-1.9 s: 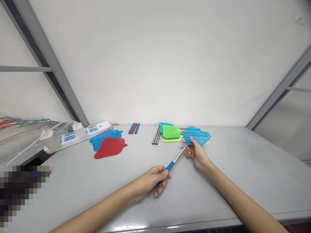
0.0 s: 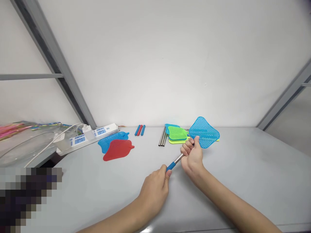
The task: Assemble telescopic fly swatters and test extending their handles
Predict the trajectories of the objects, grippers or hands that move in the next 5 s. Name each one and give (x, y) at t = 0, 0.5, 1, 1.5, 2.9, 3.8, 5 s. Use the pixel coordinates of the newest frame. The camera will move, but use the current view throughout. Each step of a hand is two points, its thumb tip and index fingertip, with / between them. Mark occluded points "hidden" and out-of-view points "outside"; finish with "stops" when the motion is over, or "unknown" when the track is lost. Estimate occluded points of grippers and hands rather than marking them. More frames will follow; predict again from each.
blue telescopic fly swatter: (185, 151) (188, 155) (189, 152) (185, 162) (186, 165) (184, 172) (181, 165)
left hand: (169, 171)/(167, 181) (178, 166)/(174, 179) (175, 164)/(175, 176) (173, 172)/(168, 183) (172, 175)/(169, 178) (176, 179)/(176, 192) (179, 176)/(186, 196)
right hand: (201, 135)/(193, 142) (201, 140)/(195, 149) (203, 137)/(196, 147) (192, 144)/(195, 159) (193, 149)/(194, 163) (188, 152)/(193, 168) (184, 144)/(175, 155)

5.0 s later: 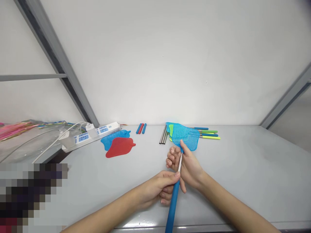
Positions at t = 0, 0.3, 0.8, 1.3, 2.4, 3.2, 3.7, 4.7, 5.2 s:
blue telescopic fly swatter: (180, 162) (157, 145) (145, 146) (146, 155) (153, 157) (151, 158) (155, 153) (165, 156) (166, 159)
left hand: (179, 172)/(185, 191) (167, 155)/(170, 159) (143, 135)/(147, 140) (140, 137)/(138, 148) (151, 142)/(147, 151) (146, 143)/(143, 152) (147, 144)/(156, 147) (160, 156)/(163, 170) (164, 158)/(168, 174)
right hand: (184, 141)/(174, 152) (175, 147)/(164, 153) (164, 159)/(160, 169) (158, 171)/(159, 181) (163, 175)/(168, 183) (164, 167)/(165, 179) (174, 151)/(162, 155) (168, 155)/(166, 157) (167, 156)/(168, 167)

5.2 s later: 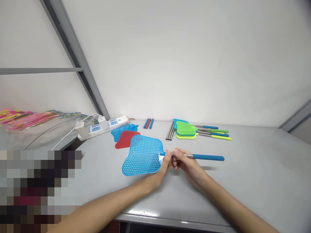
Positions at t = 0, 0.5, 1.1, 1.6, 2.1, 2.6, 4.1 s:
left hand: (171, 153)/(174, 169) (172, 156)/(178, 170) (174, 159)/(174, 166) (173, 154)/(176, 162) (171, 148)/(168, 158) (169, 146)/(168, 156) (171, 147)/(170, 161)
right hand: (174, 152)/(175, 162) (175, 152)/(178, 165) (174, 155)/(181, 167) (174, 154)/(180, 163) (176, 149)/(180, 156) (178, 147)/(182, 156) (176, 149)/(177, 161)

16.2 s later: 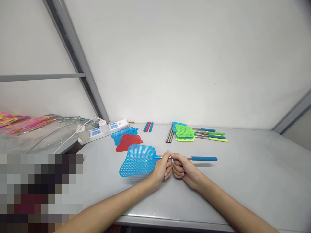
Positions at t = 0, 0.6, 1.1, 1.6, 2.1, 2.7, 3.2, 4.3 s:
left hand: (170, 150)/(167, 167) (170, 150)/(166, 165) (170, 150)/(168, 164) (170, 150)/(169, 165) (170, 149)/(173, 163) (171, 151)/(170, 163) stops

